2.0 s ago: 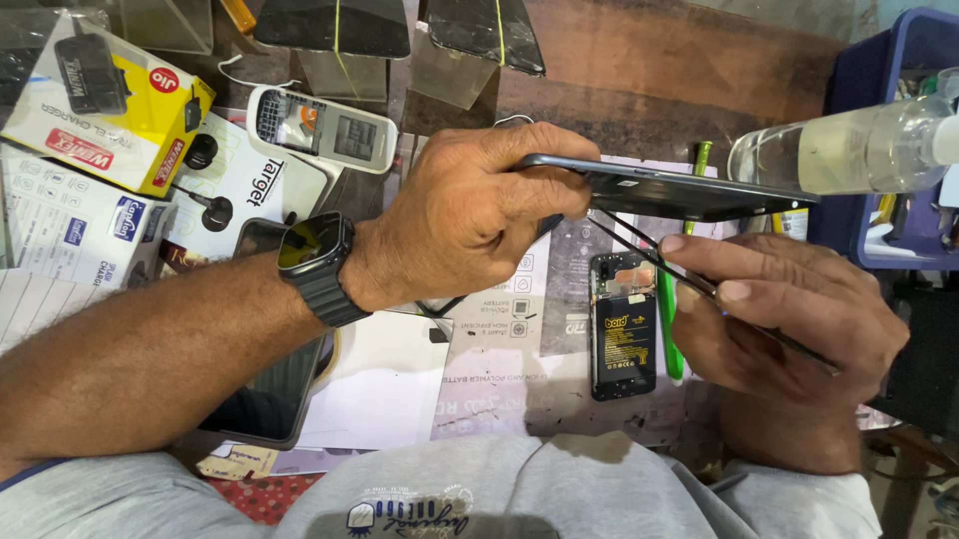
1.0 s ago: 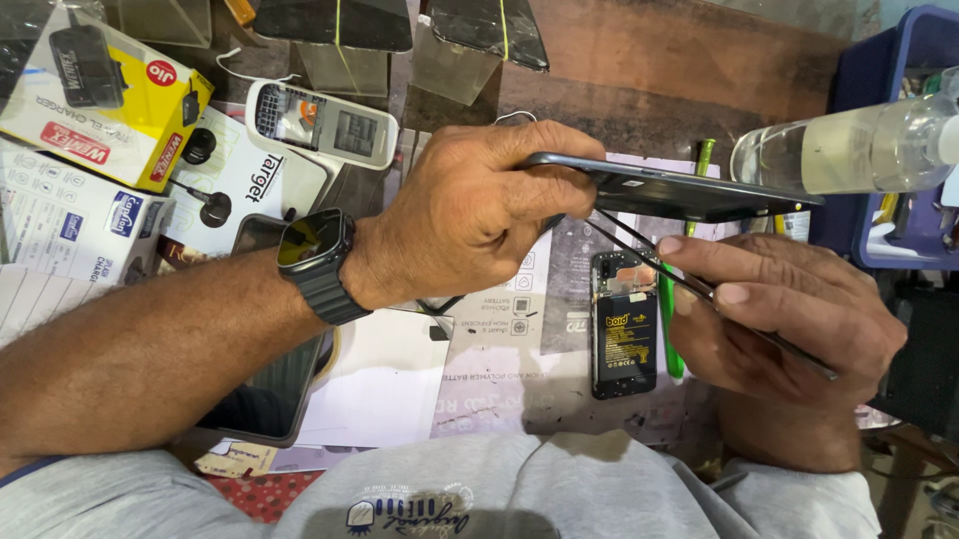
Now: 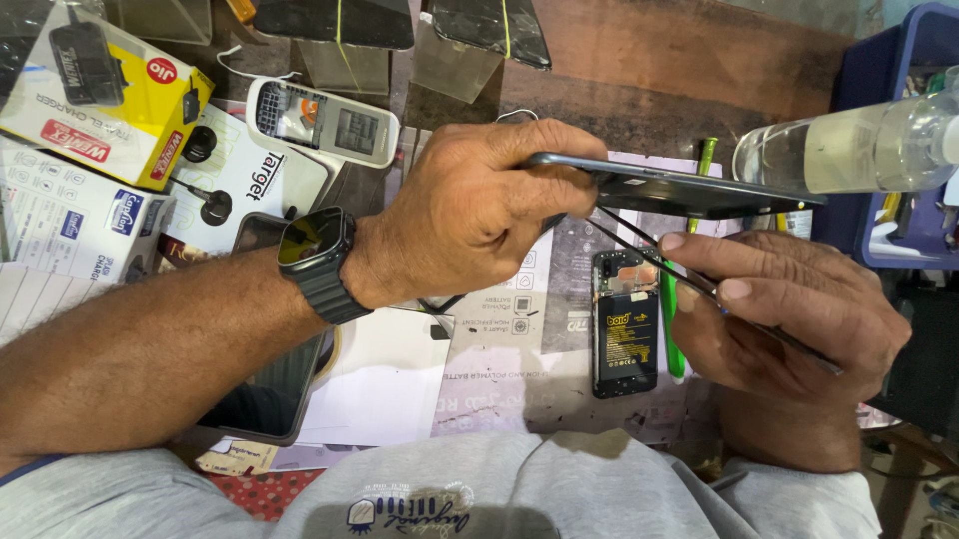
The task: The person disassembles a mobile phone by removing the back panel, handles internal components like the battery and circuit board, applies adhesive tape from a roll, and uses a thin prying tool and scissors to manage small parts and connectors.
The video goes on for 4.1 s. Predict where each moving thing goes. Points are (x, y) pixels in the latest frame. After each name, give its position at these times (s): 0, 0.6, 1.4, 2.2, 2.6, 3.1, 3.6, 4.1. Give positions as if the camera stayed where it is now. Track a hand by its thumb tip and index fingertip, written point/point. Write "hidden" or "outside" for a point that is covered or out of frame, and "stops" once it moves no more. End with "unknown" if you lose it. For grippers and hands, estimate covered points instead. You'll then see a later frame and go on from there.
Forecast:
black phone back panel: (677, 189) (684, 176) (679, 170) (688, 174) (688, 166) (683, 167) (682, 160) (652, 129)
metal tweezers: (710, 289) (672, 302) (632, 315) (607, 280) (607, 277) (598, 275) (599, 260) (631, 234)
left hand: (560, 199)/(581, 205) (551, 187)/(569, 198) (545, 187)/(561, 200) (560, 196)/(575, 207) (564, 195)/(578, 205) (557, 192)/(574, 206) (561, 192)/(588, 194) (558, 203)/(613, 118)
right hand: (665, 290)/(734, 272) (774, 298)/(869, 282) (605, 228)/(620, 233) (618, 213)/(610, 218) (615, 210)/(608, 214) (611, 214)/(600, 232) (599, 201)/(601, 202) (597, 200)/(605, 186)

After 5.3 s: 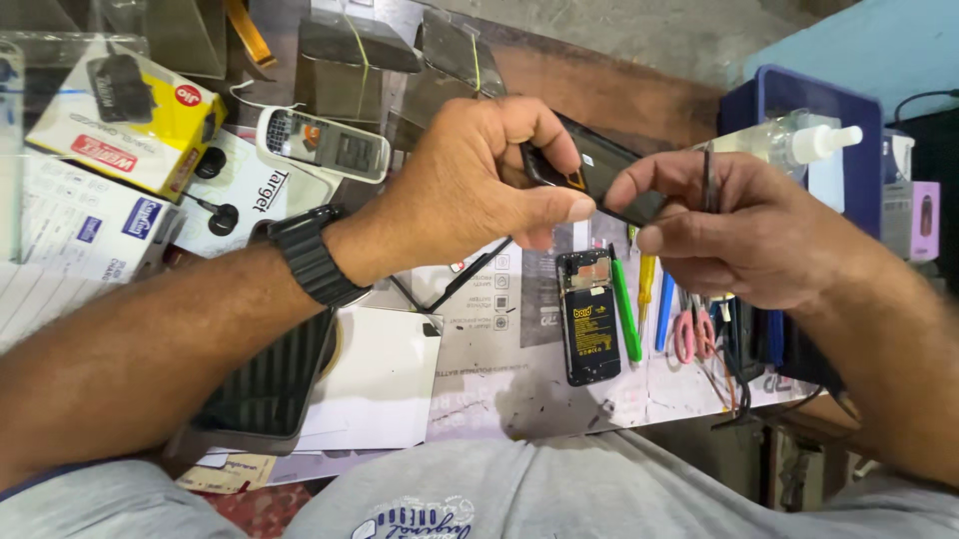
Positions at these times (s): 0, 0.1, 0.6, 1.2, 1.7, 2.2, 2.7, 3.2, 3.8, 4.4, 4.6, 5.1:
black phone back panel: (602, 165) (606, 166) (636, 224) (654, 236) (689, 164) (714, 200) (699, 232) (698, 237) (712, 237) (722, 215) (728, 211) (733, 213)
metal tweezers: (709, 180) (723, 180) (743, 172) (764, 178) (714, 267) (657, 326) (773, 366) hidden hidden (790, 257) stops
left hand: (581, 207)/(563, 173) (584, 212)/(564, 178) (605, 192)/(585, 185) (619, 194)/(597, 190) (626, 236)/(623, 187) (602, 226)/(626, 216) (580, 231)/(612, 227) (578, 232)/(615, 236) (562, 280)/(587, 278) (618, 286)/(635, 274) (634, 307)/(651, 292) (587, 315)/(603, 294)
right hand: (647, 238)/(620, 213) (658, 236)/(625, 216) (692, 237)/(639, 225) (720, 249)/(648, 233) (660, 268)/(661, 229) (639, 280)/(648, 247) (753, 355)/(779, 340) (773, 330)/(822, 310) (753, 276)/(781, 267) (744, 254)/(765, 253) (744, 256)/(764, 264) (741, 262)/(772, 268)

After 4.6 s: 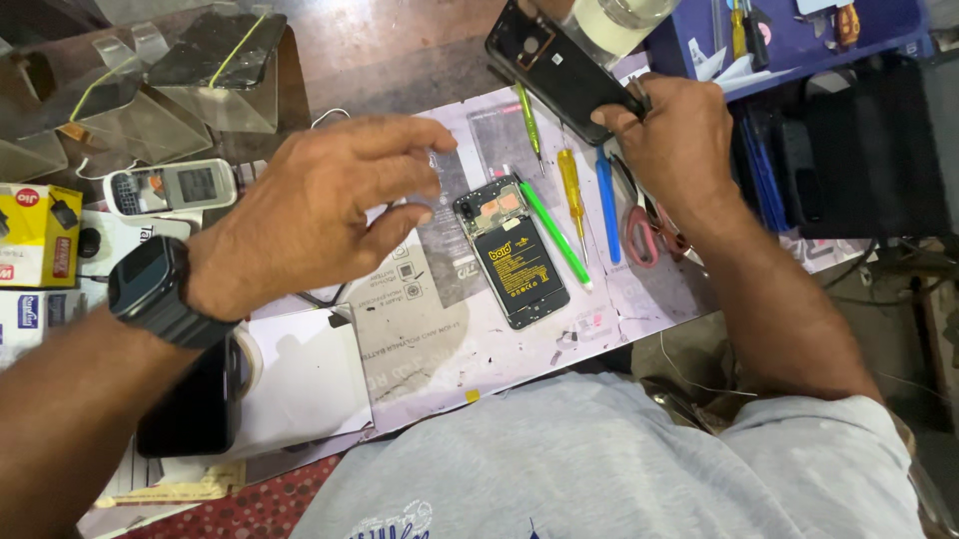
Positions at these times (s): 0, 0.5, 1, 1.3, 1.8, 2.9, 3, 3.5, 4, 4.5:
black phone back panel: (566, 72) (578, 71) (566, 84) (570, 69) (570, 60) (579, 101) (577, 99) (581, 107) (545, 97) (549, 109)
blue plastic pry tool: (607, 202) (607, 202) (607, 202) (607, 202) (607, 202) (607, 202) (607, 202) (607, 202) (607, 202) (590, 168)
left hand: (425, 215)/(426, 194) (400, 240)/(403, 213) (408, 232)/(411, 204) (427, 209)/(434, 188) (486, 163)/(494, 136) (610, 63)/(585, 41) (605, 66)/(580, 44) (612, 56)/(576, 31) (584, 215)/(599, 195) (582, 235)/(584, 230)
right hand: (599, 113)/(626, 112) (606, 120)/(641, 113) (604, 123)/(648, 109) (614, 115)/(643, 98) (612, 109)/(644, 106) (601, 105)/(617, 79) (598, 102)/(614, 74) (605, 105)/(616, 77) (609, 113)/(626, 91) (612, 117)/(627, 97)

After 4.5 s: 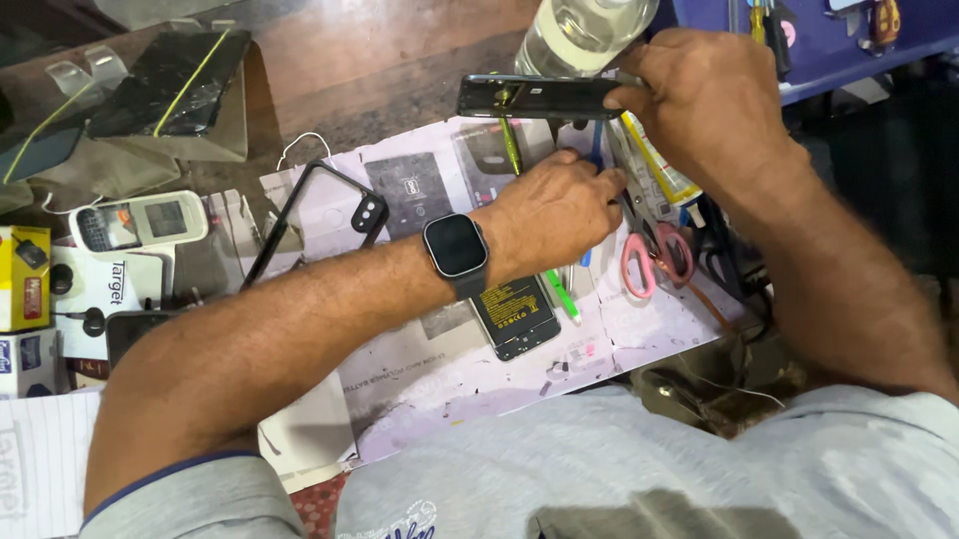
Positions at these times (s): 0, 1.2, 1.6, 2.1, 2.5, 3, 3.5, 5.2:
black phone back panel: (545, 97) (566, 98) (553, 92) (554, 83) (555, 79) (558, 80) (555, 93) (96, 417)
yellow screwdriver: (571, 273) (575, 298) (572, 310) (559, 258) stops
yellow-green precision screwdriver: (509, 142) (509, 142) (509, 142) (509, 142) (512, 109) (538, 113) (558, 209) (425, 221)
blue plastic pry tool: (595, 154) (610, 167) (607, 170) (605, 211) stops
green utility knife: (562, 293) (562, 293) (562, 293) (562, 293) (553, 270) (559, 291) stops
left hand: (590, 232)/(592, 225) (610, 215)/(612, 214) (596, 235)/(594, 221) (509, 189)/(520, 176) (522, 193)/(530, 184) (528, 175)/(539, 156) (526, 181)/(537, 163) unknown
right hand: (615, 101)/(631, 77) (612, 104)/(619, 76) (612, 98)/(631, 78) (612, 97)/(632, 73) (611, 92)/(630, 70) (612, 96)/(632, 74) (610, 100)/(630, 74) (389, 315)/(398, 298)

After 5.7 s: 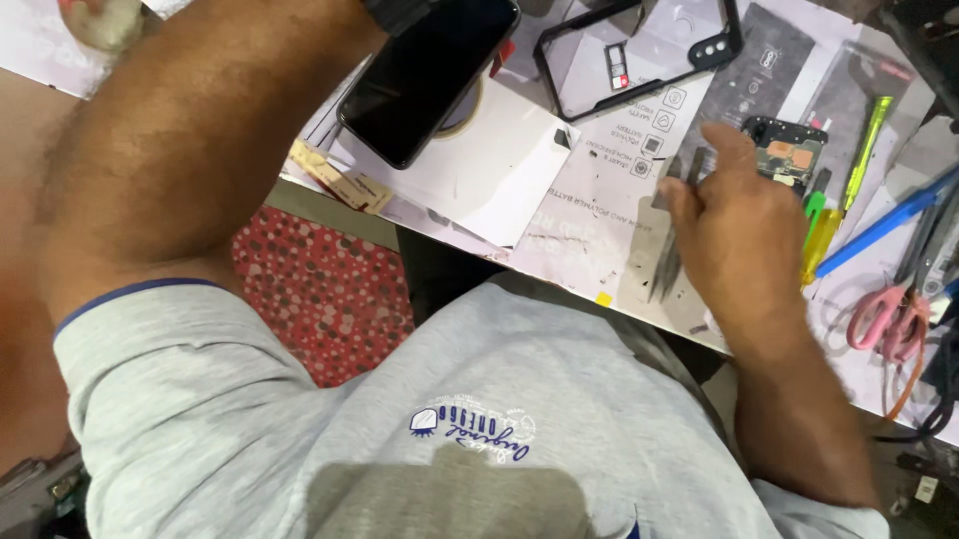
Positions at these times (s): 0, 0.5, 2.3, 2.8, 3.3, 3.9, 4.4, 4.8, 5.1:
metal tweezers: (671, 247) hidden (684, 278) stops
black smartphone in case: (429, 75) (392, 101) hidden (475, 240) (383, 186) hidden hidden hidden hidden
roll of clear tape: (465, 111) (465, 111) (465, 111) (465, 111) (465, 111) (521, 2) (683, 150) (736, 157) (723, 181)
wooden drawer with metal handle: hidden hidden (496, 198) (396, 144) (398, 173) (540, 204) hidden hidden hidden
right hand: (666, 186)/(709, 134) (567, 191)/(571, 165) (572, 91)/(570, 45) (534, 289)/(528, 202) (437, 209)/(451, 141) (533, 93)/(521, 53) (694, 201)/(675, 181) (721, 228)/(767, 215) (744, 234)/(779, 208)

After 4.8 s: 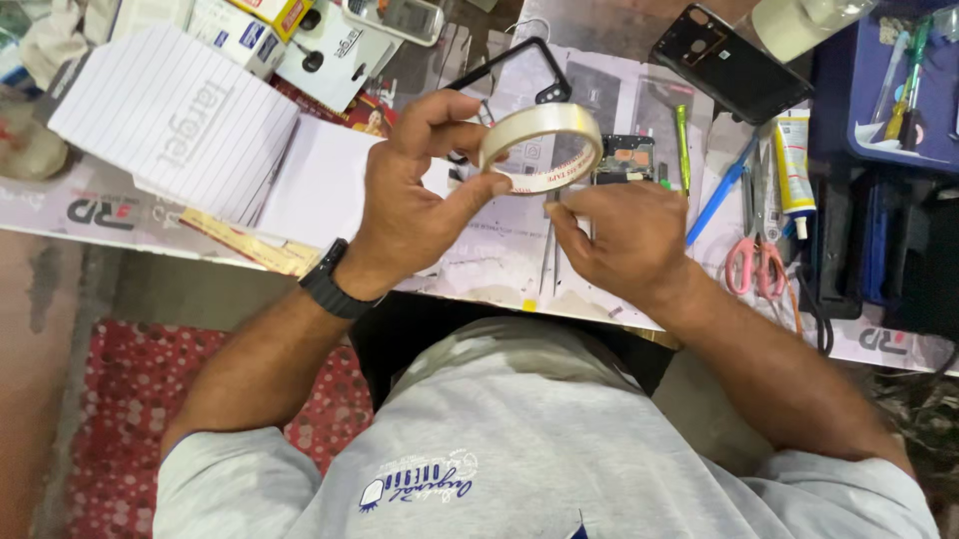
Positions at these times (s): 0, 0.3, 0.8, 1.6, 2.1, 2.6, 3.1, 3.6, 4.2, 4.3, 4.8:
roll of clear tape: (541, 148) (542, 169) (547, 208) (584, 187) (577, 183) (573, 191) (578, 187) (565, 182) (566, 172) stops
left hand: (506, 186)/(469, 107) (521, 191)/(494, 108) (522, 185)/(507, 133) (571, 224)/(577, 180) (574, 201)/(572, 182) (589, 205)/(597, 177) (598, 194)/(583, 184) (596, 186)/(582, 171) (605, 167)/(588, 153) (603, 172)/(589, 160) (594, 167)/(580, 154)
right hand: (556, 205)/(573, 183) (565, 202)/(577, 176) (585, 222)/(591, 161) (604, 182)/(599, 163) (613, 189)/(594, 177) (597, 193)/(599, 189) (611, 183)/(599, 182) (601, 184)/(596, 182) (611, 168)/(604, 165) (605, 176)/(605, 164) (615, 172)/(606, 171)

